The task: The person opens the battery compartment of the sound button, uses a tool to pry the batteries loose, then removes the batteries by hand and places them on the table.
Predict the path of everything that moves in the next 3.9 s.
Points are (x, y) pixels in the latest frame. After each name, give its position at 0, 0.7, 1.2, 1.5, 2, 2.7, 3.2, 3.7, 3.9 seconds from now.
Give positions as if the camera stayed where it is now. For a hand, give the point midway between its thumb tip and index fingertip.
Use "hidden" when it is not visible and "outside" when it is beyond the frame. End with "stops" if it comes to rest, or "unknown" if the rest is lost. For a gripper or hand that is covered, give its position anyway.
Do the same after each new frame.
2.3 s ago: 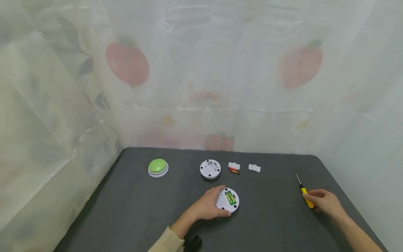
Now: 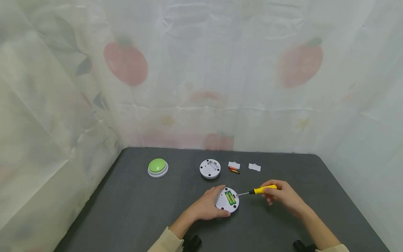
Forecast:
yellow-handled screwdriver: (257, 191) (251, 192) (250, 194) (251, 195) (253, 197) (254, 196) (251, 192) (247, 188) (245, 187)
right hand: (258, 191) (249, 189) (247, 192) (248, 194) (250, 198) (252, 198) (250, 194) (245, 190) (243, 188)

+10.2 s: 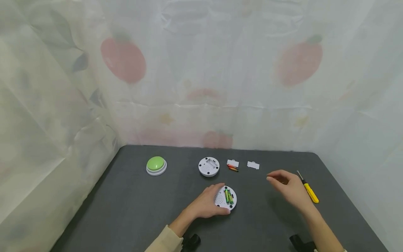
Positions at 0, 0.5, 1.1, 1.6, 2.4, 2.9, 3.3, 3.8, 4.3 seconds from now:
green battery: (230, 197) (230, 197) (230, 197) (230, 197) (230, 197) (233, 193) (237, 189) (248, 179) (253, 169)
right hand: (265, 179) (250, 186) (237, 196) (230, 201) (228, 201) (233, 194) (237, 192) (247, 182) (253, 171)

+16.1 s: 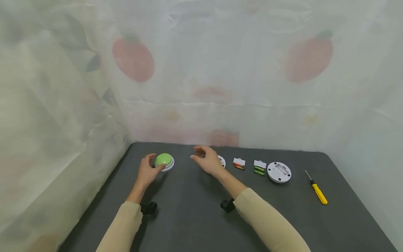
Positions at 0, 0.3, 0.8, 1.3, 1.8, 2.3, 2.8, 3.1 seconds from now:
green-topped sound button: (164, 162) (164, 162) (165, 162) (169, 169) (172, 175) (177, 180) (187, 186) (195, 187)
left hand: (154, 159) (156, 161) (158, 161) (162, 168) (165, 174) (170, 180) (181, 184) (189, 186)
right hand: (188, 153) (182, 155) (177, 162) (173, 169) (171, 174) (174, 179) (184, 184) (192, 185)

